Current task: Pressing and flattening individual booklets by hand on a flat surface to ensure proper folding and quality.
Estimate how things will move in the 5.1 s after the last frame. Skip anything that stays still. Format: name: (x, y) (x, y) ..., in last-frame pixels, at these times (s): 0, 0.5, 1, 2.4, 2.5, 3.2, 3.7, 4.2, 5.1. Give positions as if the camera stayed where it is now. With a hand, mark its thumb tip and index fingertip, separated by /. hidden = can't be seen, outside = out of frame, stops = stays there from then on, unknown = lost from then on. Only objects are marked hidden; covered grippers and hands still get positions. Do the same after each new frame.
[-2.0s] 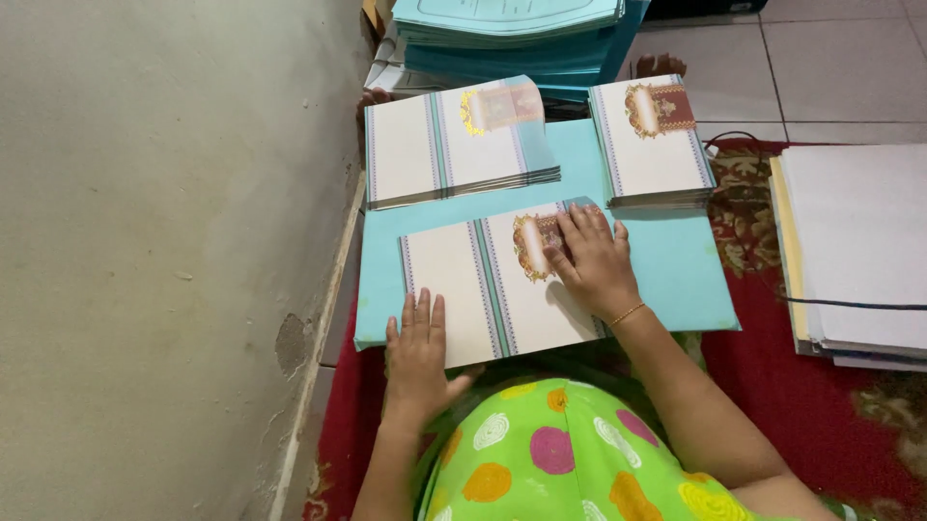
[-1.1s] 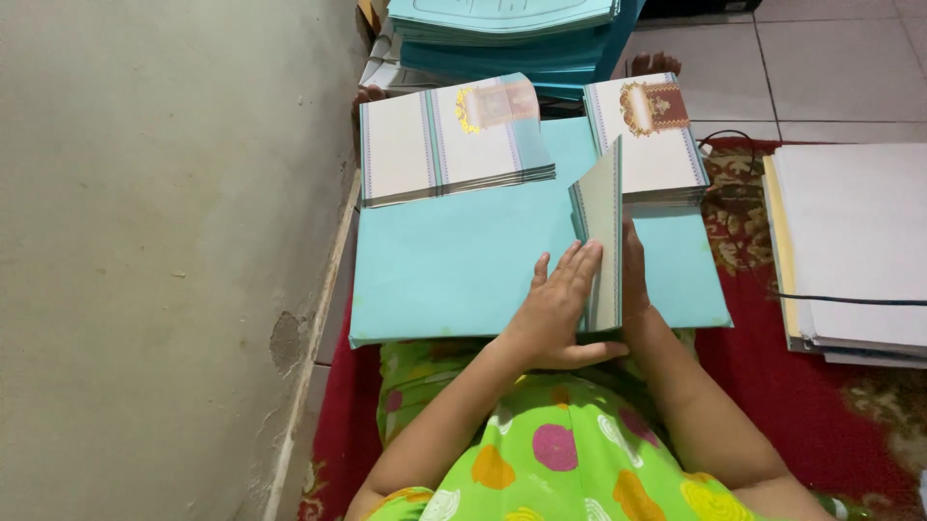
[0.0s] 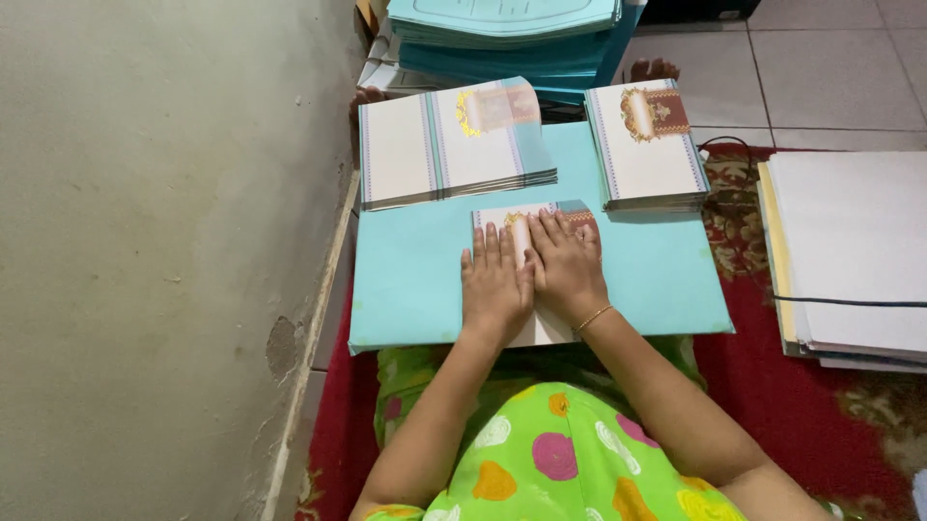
left hand: (533, 264)/(505, 233) (515, 239)/(488, 205) (525, 272)/(505, 233) (521, 240)/(492, 209) (520, 247)/(492, 215) (534, 278)/(506, 234) (551, 339)/(549, 288) (544, 346)/(521, 283) (541, 246)/(508, 209)
right hand: (527, 253)/(528, 219) (527, 252)/(527, 221) (527, 252)/(527, 221) (528, 253)/(526, 221) (529, 253)/(526, 223) (534, 251)/(530, 223) (658, 221)/(640, 197) (570, 241)/(575, 207) (527, 271)/(518, 261)

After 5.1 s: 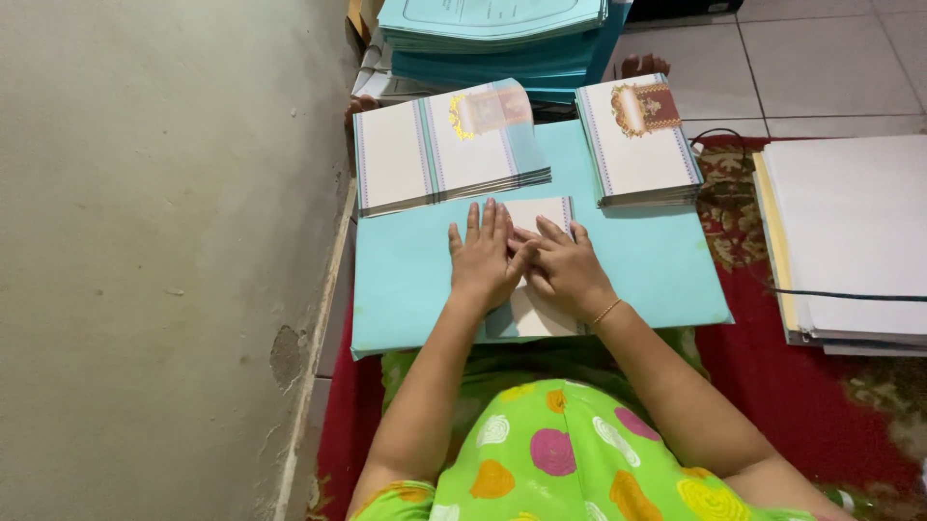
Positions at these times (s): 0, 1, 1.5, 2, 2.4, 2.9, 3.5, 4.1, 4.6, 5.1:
left hand: (537, 244)/(503, 210) (564, 339)/(506, 273) (557, 296)/(502, 240) (539, 244)/(495, 205) (557, 331)/(500, 267) (557, 356)/(501, 284) (552, 315)/(492, 256) (570, 295)/(512, 238) (534, 271)/(510, 235) (532, 273)/(508, 236)
right hand: (525, 270)/(516, 261) (519, 267)/(507, 248) (522, 268)/(508, 248) (518, 269)/(510, 253) (518, 270)/(504, 250) (517, 270)/(505, 252) (519, 270)/(506, 253) (533, 249)/(538, 213) (549, 323)/(561, 277) (545, 277)/(558, 238)

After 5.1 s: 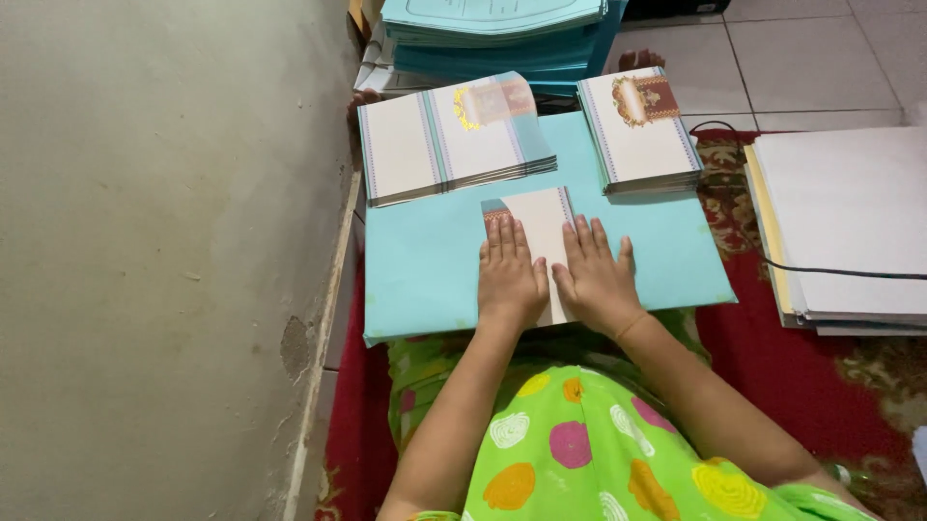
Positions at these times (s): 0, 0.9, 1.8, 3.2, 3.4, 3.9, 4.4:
right hand: (553, 265)/(564, 227) (550, 266)/(563, 229) (540, 228)/(553, 193) (549, 248)/(561, 213) (558, 285)/(569, 248) (565, 272)/(572, 237) (536, 245)/(533, 209)

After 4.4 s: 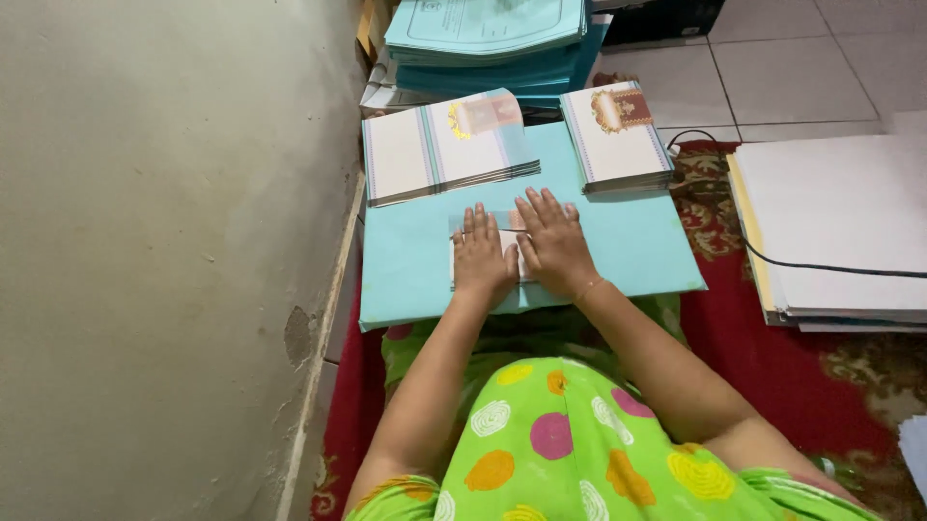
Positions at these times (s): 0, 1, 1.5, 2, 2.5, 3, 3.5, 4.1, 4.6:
white booklet with gold and brown ornament: (514, 249) (513, 247) (513, 248) (518, 253) (534, 263) (523, 253) stops
left hand: (518, 246)/(492, 217) (498, 240)/(474, 214) (498, 243)/(465, 217) (512, 275)/(484, 239) (464, 278)/(451, 247) (511, 255)/(499, 226) (523, 262)/(513, 230) (514, 255)/(483, 223) (525, 268)/(515, 231)
right hand: (518, 236)/(516, 203) (519, 239)/(534, 208) (524, 237)/(543, 207) (527, 281)/(545, 232) (595, 254)/(617, 211) (517, 247)/(517, 222) (518, 253)/(525, 218) (525, 242)/(540, 210) (521, 260)/(517, 228)

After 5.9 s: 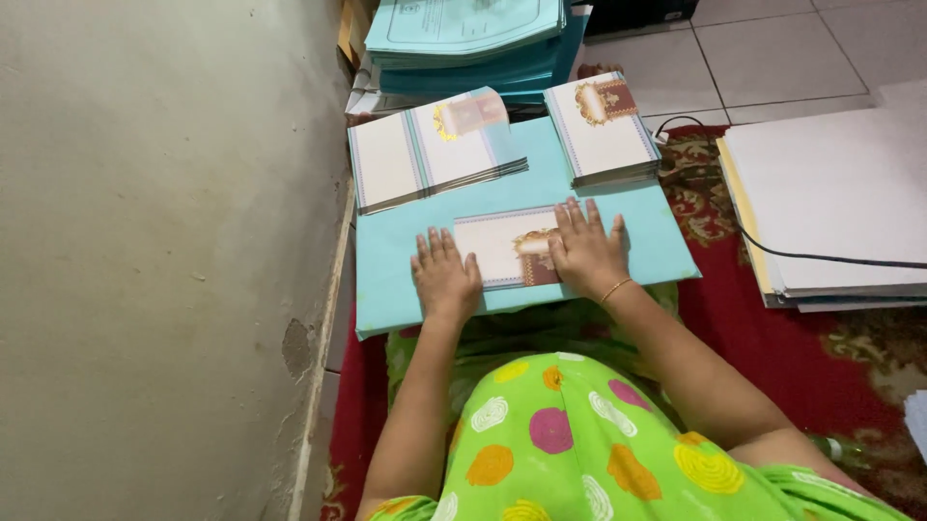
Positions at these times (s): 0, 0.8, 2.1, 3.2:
white booklet with gold and brown ornament: (519, 247) (513, 245) (571, 111) (594, 109)
left hand: (472, 256)/(445, 233) (532, 278)/(484, 241) (556, 144)/(545, 136) (606, 165)/(569, 126)
right hand: (551, 240)/(557, 209) (570, 234)/(581, 211) (613, 119)/(627, 95) (640, 118)/(644, 95)

